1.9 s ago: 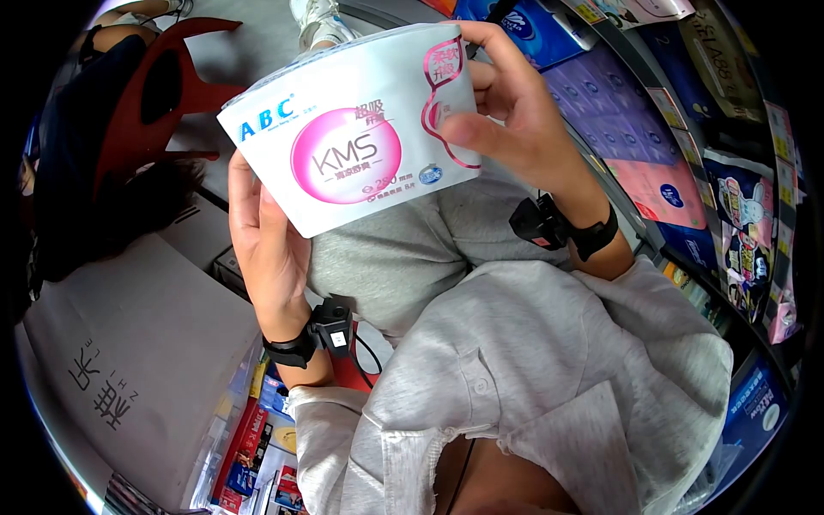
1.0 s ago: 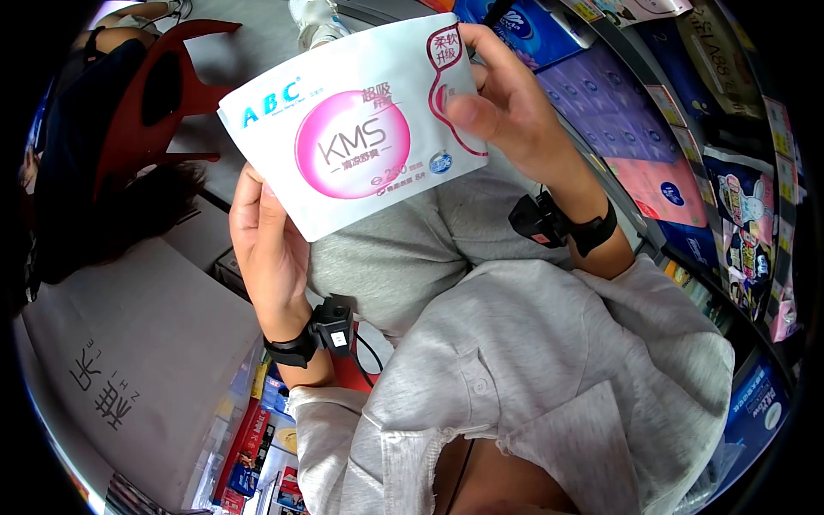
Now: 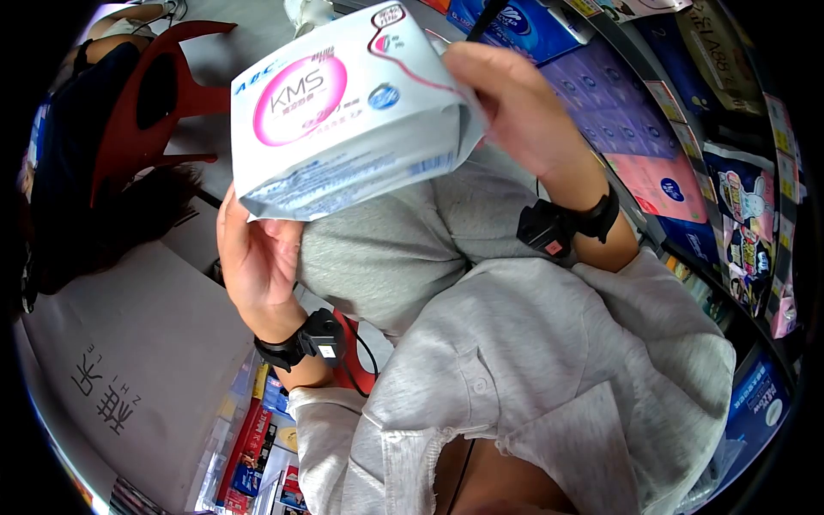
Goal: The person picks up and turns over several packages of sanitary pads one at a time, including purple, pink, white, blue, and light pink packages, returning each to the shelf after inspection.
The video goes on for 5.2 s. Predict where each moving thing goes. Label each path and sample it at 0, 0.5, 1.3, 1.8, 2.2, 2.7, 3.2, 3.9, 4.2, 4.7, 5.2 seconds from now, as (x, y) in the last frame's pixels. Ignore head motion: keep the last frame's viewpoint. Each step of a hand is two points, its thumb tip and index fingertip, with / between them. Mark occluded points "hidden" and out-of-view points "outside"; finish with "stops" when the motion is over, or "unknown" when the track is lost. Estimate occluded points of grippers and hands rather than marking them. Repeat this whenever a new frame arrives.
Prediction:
white ABC KMS sanitary pad pack: (350, 113) (338, 112) (342, 124) (351, 145) (326, 157) (341, 158) (341, 163) (286, 150) (289, 144) (351, 156) (357, 161)
left hand: (244, 192)/(268, 173) (241, 193)/(263, 166) (233, 178)/(261, 182) (323, 227)/(259, 130) (278, 197)/(252, 134) (298, 199)/(248, 125) (306, 199)/(243, 115) (201, 183)/(225, 128) (196, 194)/(222, 138) (381, 236)/(257, 117) (372, 221)/(271, 140)
right hand: (451, 51)/(439, 82) (431, 45)/(420, 70) (366, 129)/outside (387, 114)/(359, 58) (354, 163)/(330, 83) (371, 157)/(344, 71) (339, 181)/(320, 103) (382, 196)/(346, 37) (362, 196)/(352, 26) (419, 220)/(367, 54) (410, 207)/(387, 74)

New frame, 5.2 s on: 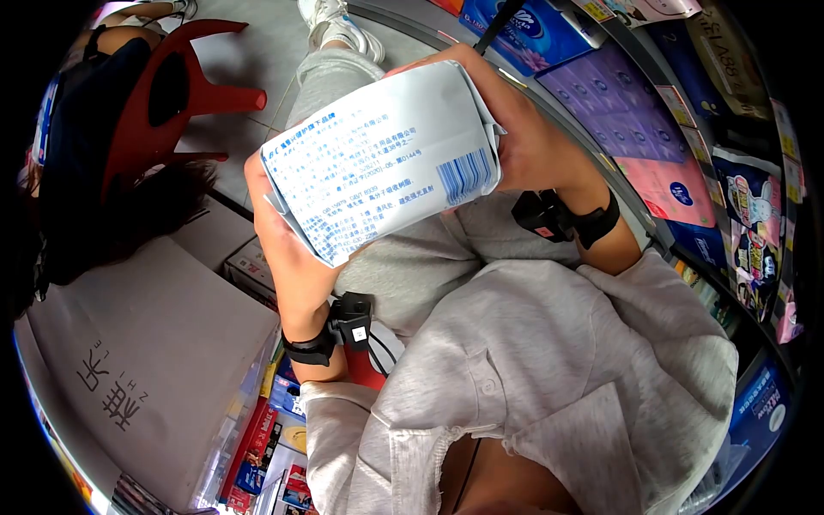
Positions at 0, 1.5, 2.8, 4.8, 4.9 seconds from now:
white ABC KMS sanitary pad pack: (381, 161) (383, 173) (390, 124) hidden (389, 126)
left hand: (394, 220)/(292, 137) (405, 235)/(305, 140) (343, 188)/(289, 104) unknown
right hand: (432, 207)/(413, 75) (425, 211)/(395, 99) (477, 46)/(413, 44) unknown

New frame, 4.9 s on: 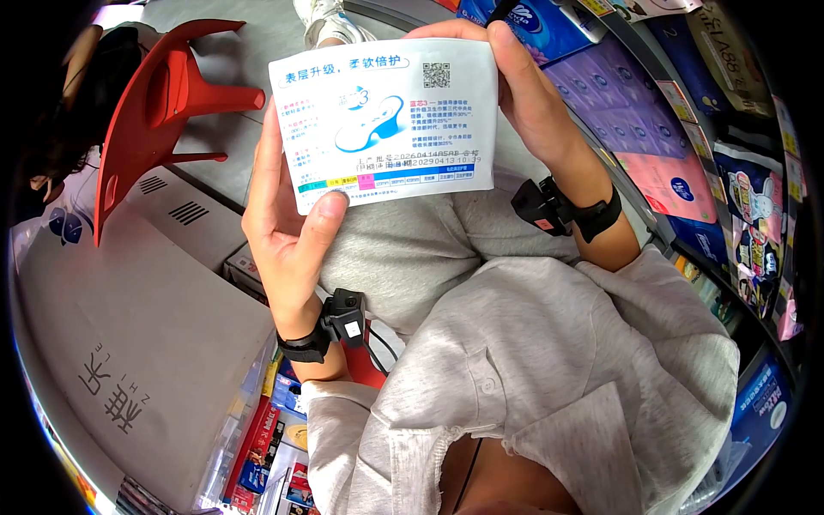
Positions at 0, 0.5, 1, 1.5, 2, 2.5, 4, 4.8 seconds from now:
white ABC KMS sanitary pad pack: (385, 124) (384, 124) (383, 122) (328, 187) (340, 173) (416, 76) hidden hidden
left hand: (344, 190)/(274, 103) (344, 190)/(274, 103) (349, 181)/(279, 100) (287, 184)/(257, 124) (327, 198)/(304, 163) (297, 204)/(294, 152) (276, 213)/(273, 162) (267, 211)/(264, 160)

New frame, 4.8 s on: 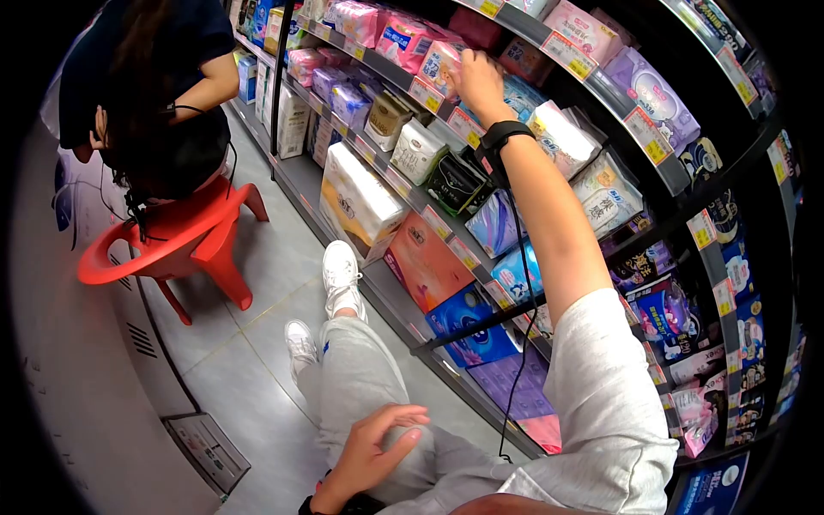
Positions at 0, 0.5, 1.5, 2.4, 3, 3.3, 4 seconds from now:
pink Sofy pad pack with cartoon bear: (443, 67) (412, 132) (474, 428) (464, 417) (461, 423) (455, 421) (453, 419)
left hand: (417, 431)/(423, 407) (414, 425)/(403, 384) (481, 451)/(419, 387) (467, 450)/(429, 398) (457, 437)/(418, 394) (448, 433)/(413, 396) (458, 436)/(410, 381)
right hand: (448, 69)/(464, 56) (471, 143)/(484, 140) (518, 400)/(517, 397) (501, 429)/(488, 365) (508, 422)/(488, 378) (506, 413)/(480, 377) (502, 411)/(471, 375)

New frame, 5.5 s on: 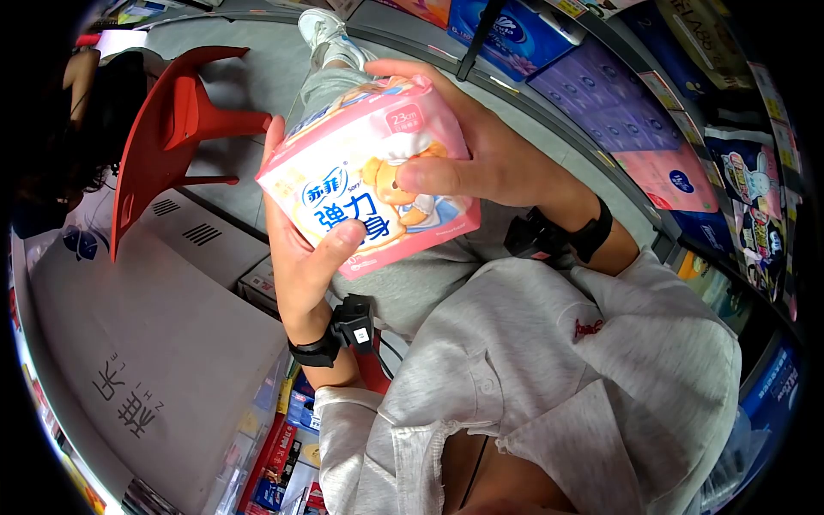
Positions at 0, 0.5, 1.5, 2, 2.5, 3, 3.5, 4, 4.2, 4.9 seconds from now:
pink Sofy pad pack with cartoon bear: (372, 175) (366, 176) (365, 167) (366, 164) (367, 163) (368, 161) (386, 184) (345, 116) hidden hidden
left hand: (361, 218)/(289, 124) (346, 217)/(287, 127) (315, 196)/(287, 133) (307, 191)/(286, 133) (294, 187)/(288, 137) (305, 182)/(287, 127) (314, 199)/(315, 139) (335, 202)/(272, 124) (338, 202)/(284, 124) (298, 206)/(294, 150)
right hand: (399, 178)/(376, 72) (393, 167)/(372, 77) (417, 92)/(374, 87) (418, 92)/(377, 85) (414, 90)/(379, 89) (412, 95)/(379, 92) (409, 118)/(403, 93) (337, 89)/(292, 29) unknown

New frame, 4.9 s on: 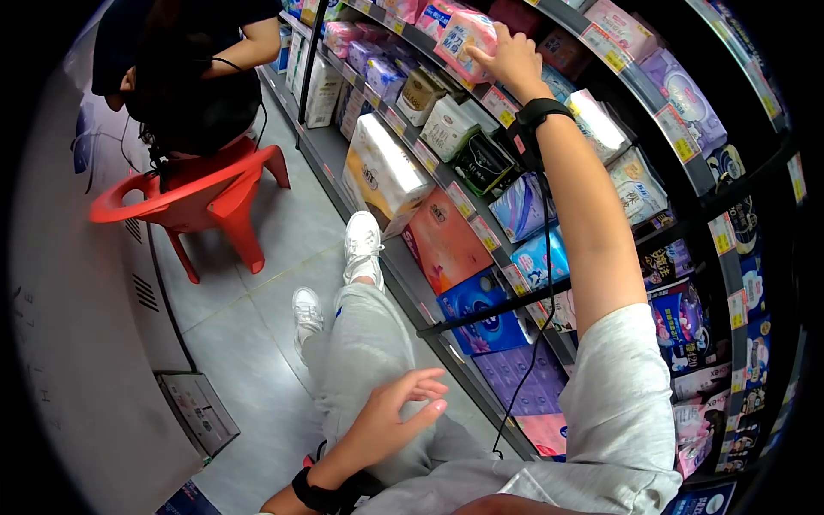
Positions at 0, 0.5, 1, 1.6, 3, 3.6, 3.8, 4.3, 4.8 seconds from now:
pink Sofy pad pack with cartoon bear: (466, 44) (484, 52) (497, 57) (497, 57) hidden hidden hidden hidden hidden
light blue Sofy ultra-thin pad pack: (556, 84) (556, 84) (533, 79) (530, 257) (465, 375) (461, 371) stops
left hand: (438, 403)/(442, 370) (438, 404)/(445, 371) (440, 402)/(447, 374) (442, 396)/(431, 350) (446, 398)/(425, 367) (426, 390)/(412, 364) (426, 388)/(409, 362) (432, 383)/(416, 359) (435, 384)/(416, 357)
right hand: (471, 39)/(498, 15) (492, 67)/(512, 36) (513, 76)/(524, 56) (480, 255)/(512, 162) (497, 377)/(484, 340) (501, 368)/(487, 351) (505, 374)/(485, 349) (507, 379)/(470, 365) (500, 375)/(470, 368)

